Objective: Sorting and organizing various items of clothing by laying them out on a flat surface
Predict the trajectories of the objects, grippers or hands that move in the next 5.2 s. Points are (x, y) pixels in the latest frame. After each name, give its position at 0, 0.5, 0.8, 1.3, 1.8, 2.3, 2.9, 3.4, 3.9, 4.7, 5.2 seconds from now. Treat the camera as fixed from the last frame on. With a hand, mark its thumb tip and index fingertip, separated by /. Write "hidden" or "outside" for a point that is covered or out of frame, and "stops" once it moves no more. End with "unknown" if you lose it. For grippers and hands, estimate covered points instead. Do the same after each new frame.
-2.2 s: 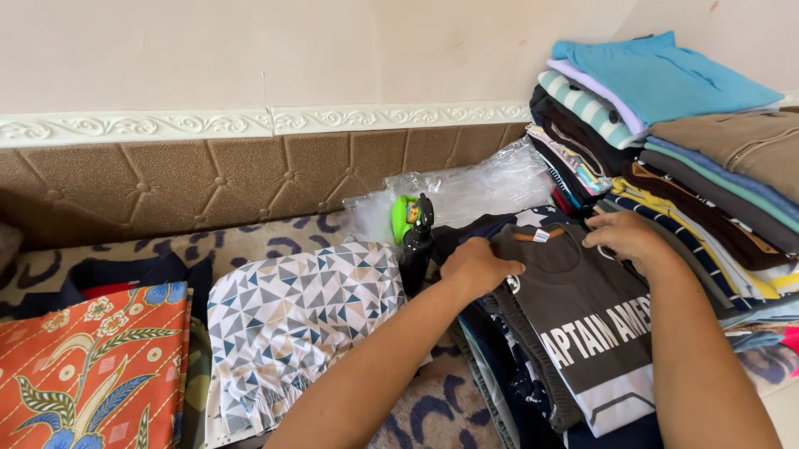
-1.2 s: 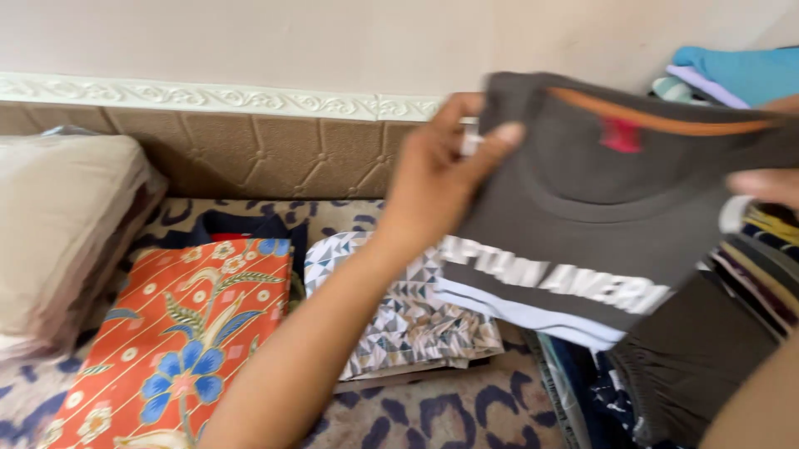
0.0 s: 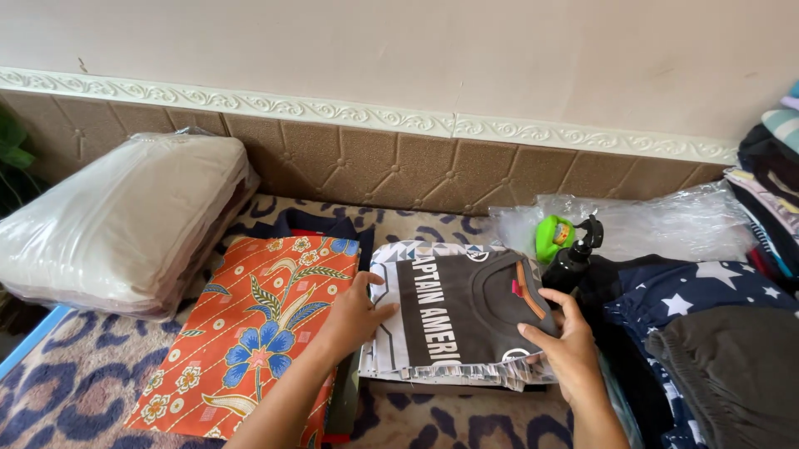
dark gray shorts: (737, 374) (737, 374) (737, 374) (737, 374) (737, 374) (737, 374) (737, 374) (737, 374) (737, 374) (796, 416) outside
black spray bottle: (569, 262) (569, 262) (569, 262) (569, 262) (569, 262) (578, 250) (530, 363) (563, 256) (571, 255) stops
left hand: (393, 305)/(381, 289) (398, 292)/(397, 262) (395, 307)/(396, 267) (402, 306)/(395, 255) (463, 320)/(406, 266) (359, 270)/(364, 268) (360, 272)/(366, 267) (360, 273)/(367, 266) (513, 312)/(491, 260) (709, 369)/(687, 325) (576, 269)/(592, 265)
right hand: (521, 327)/(538, 292) (532, 338)/(554, 302) (528, 349)/(551, 306) (538, 317)/(561, 283) (478, 299)/(492, 267) (562, 244)/(586, 221) (506, 356)/(522, 357) (563, 229)/(584, 221) (680, 213)/(673, 214) (774, 341)/(775, 312) outside

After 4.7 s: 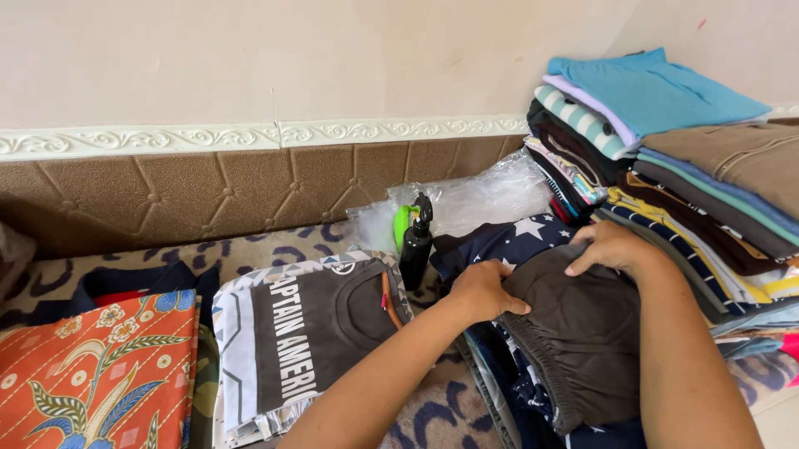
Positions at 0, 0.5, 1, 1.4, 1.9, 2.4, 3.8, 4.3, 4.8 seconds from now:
dark gray shorts: (581, 334) (555, 255) (342, 266) (315, 328) (324, 328) (320, 336) stops
black spray bottle: (417, 244) (417, 244) (417, 244) (417, 244) (417, 244) (417, 244) (405, 360) (409, 244) (413, 245)
left hand: (530, 312)/(513, 278) (405, 261)/(426, 250) (270, 293)/(278, 280) (257, 360)/(231, 308) (267, 387)/(257, 339) (312, 293)/(291, 268) (182, 325)/(199, 304) (177, 327)/(196, 309) (254, 315)/(222, 284)
right hand: (570, 272)/(568, 248) (566, 181)/(575, 168) (417, 181)/(396, 174) (400, 329)/(387, 322) (399, 338)/(388, 326) (318, 293)/(317, 263) (386, 360)/(389, 338) (403, 225)/(422, 207) (478, 172)/(484, 171)

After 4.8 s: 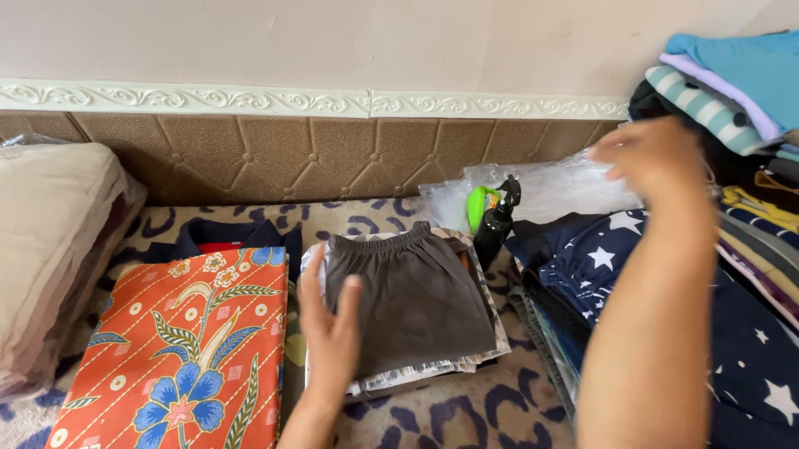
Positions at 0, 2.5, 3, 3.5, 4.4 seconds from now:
navy star-print shorts: (724, 331) (267, 213) (232, 243) stops
black Adidas shorts: hidden hidden (574, 274) (574, 274) (670, 331)
left hand: (355, 282)/(325, 248) outside (184, 261)/(137, 224) (457, 238)/(451, 206) (638, 308)/(635, 310)
right hand: (589, 157)/(594, 156) (439, 151)/(420, 84) (290, 262)/(290, 223) (605, 220)/(607, 210) (660, 253)/(658, 225)

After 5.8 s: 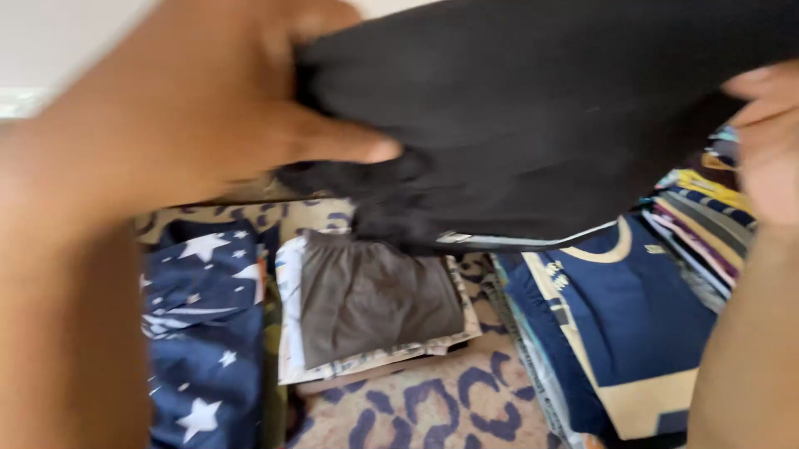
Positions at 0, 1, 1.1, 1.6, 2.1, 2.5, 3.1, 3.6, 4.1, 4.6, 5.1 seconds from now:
black Adidas shorts: (524, 131) (153, 345) stops
navy T-shirt with cream trim: (630, 318) (630, 318) (611, 320) (617, 324) (617, 318) (637, 326) (684, 332) (638, 183) (382, 240) (370, 286) (369, 295)
left hand: (382, 167)/(398, 102) (389, 254)/(386, 243) (487, 261)/(477, 255) (554, 286)/(536, 287) (562, 260)/(526, 254) (590, 274)/(615, 202) (655, 312)/(620, 247) (457, 266)/(462, 254) (287, 239)/(289, 213) (289, 294)/(290, 256) (302, 285)/(264, 226)

